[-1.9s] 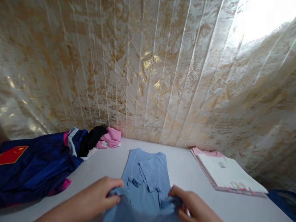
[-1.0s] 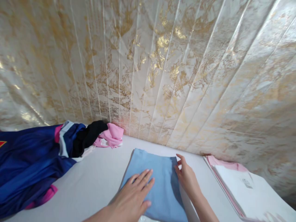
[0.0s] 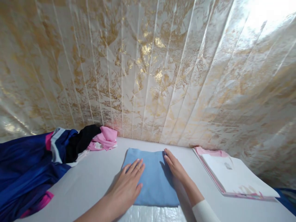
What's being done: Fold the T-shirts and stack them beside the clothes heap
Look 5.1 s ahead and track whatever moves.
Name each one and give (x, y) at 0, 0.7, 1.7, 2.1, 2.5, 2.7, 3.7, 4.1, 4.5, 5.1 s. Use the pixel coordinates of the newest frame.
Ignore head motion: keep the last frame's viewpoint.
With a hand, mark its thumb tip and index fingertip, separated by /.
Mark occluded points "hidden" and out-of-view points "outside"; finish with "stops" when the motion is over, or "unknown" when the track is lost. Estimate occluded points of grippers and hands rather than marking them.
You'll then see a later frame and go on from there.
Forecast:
light blue T-shirt: (151, 175) (151, 175) (150, 177) (144, 181) (149, 187) (153, 185) (147, 183) (147, 185) (146, 179) (146, 180)
left hand: (142, 185)/(147, 168) (153, 199)/(158, 179) (132, 206)/(138, 185) (132, 201)/(140, 202) (120, 180)/(126, 175) (129, 191)/(136, 177) (145, 164)/(147, 165) (143, 160)/(148, 158) (128, 162)/(132, 158) (131, 157)/(134, 155)
right hand: (164, 157)/(163, 151) (159, 157)/(161, 148) (126, 175)/(133, 167) (137, 158)/(134, 158) (176, 173)/(174, 162) (179, 174)/(178, 163) (155, 164)/(153, 165) (154, 163)/(152, 164) (154, 157)/(150, 158) (138, 154)/(136, 150)

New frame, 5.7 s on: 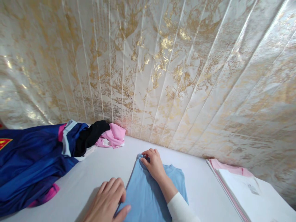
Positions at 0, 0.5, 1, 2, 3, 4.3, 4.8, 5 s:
light blue T-shirt: (155, 190) (154, 190) (153, 190) (154, 189) (160, 190) stops
right hand: (142, 159)/(141, 157) (141, 153)/(141, 156) (139, 154)/(141, 155) (160, 189)/(163, 171) (192, 188)/(186, 184) (183, 173)/(180, 168) (185, 185)/(184, 173) (188, 187)/(186, 174)

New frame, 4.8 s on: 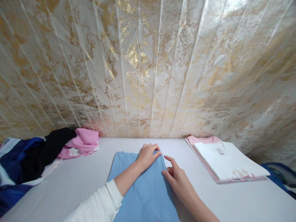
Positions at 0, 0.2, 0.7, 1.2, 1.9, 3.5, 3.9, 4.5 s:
left hand: (161, 153)/(160, 154) (162, 153)/(160, 154) (161, 155)/(159, 155) (155, 154)/(160, 151) (143, 192)/(147, 169) (155, 159)/(159, 154) (161, 155)/(161, 156) (164, 158)/(163, 156)
right hand: (164, 169)/(163, 158) (167, 170)/(165, 159) (169, 174)/(165, 161) (165, 193)/(162, 171) (149, 173)/(153, 156) unknown

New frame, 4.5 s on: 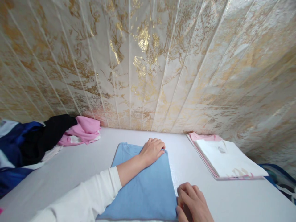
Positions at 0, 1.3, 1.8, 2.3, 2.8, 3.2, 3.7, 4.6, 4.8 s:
light blue T-shirt: (141, 178) (139, 182) (141, 184) (138, 183) (139, 176) (140, 177) (139, 181) stops
left hand: (165, 152)/(164, 150) outside/(83, 220) (93, 212)/(95, 217) (90, 210)/(100, 205) (96, 212)/(107, 208) (93, 215)/(106, 209) (120, 198)/(127, 172) (131, 203)/(134, 175) (134, 220)/(141, 187)
right hand: (179, 205)/(180, 210) (134, 209)/(137, 180) (126, 221)/(127, 188) (126, 185)/(117, 174) (121, 144)/(121, 147) (122, 145)/(120, 147) unknown

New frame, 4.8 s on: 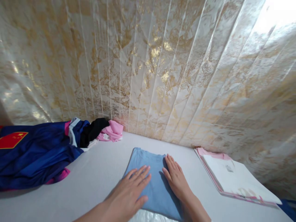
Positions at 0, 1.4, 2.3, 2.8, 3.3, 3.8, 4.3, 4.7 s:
left hand: (148, 201)/(154, 178) (132, 199)/(142, 178) (166, 217)/(176, 208) outside/(177, 216) (172, 199)/(178, 188) (171, 159)/(171, 159) (171, 156)/(171, 155) (170, 157)/(172, 156)
right hand: (162, 169)/(164, 158) (153, 193)/(156, 172) (173, 158)/(174, 165) (171, 158)/(170, 160) (171, 158)/(172, 161) (174, 160)/(172, 161) (176, 186)/(180, 193) (175, 194)/(180, 203)

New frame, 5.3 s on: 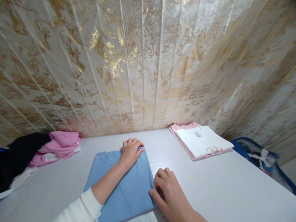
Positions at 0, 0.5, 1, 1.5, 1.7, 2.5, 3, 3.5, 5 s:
light blue T-shirt: (123, 184) (134, 160) (137, 154) (135, 156) (134, 156) (133, 157) (134, 157) stops
left hand: (142, 148)/(143, 148) (123, 143)/(129, 139) (128, 192)/(132, 183) (119, 180)/(120, 181) (118, 180)/(122, 180) (103, 192)/(110, 188) (105, 188)/(107, 187) (107, 189)/(109, 188) (130, 178)/(134, 180)
right hand: (152, 190)/(156, 193) (154, 164)/(147, 162) (159, 160)/(153, 158) (157, 172)/(154, 174) (157, 171)/(155, 174) (155, 175)/(151, 179) (133, 179)/(130, 182) (135, 179)/(133, 184) (167, 172)/(162, 177)

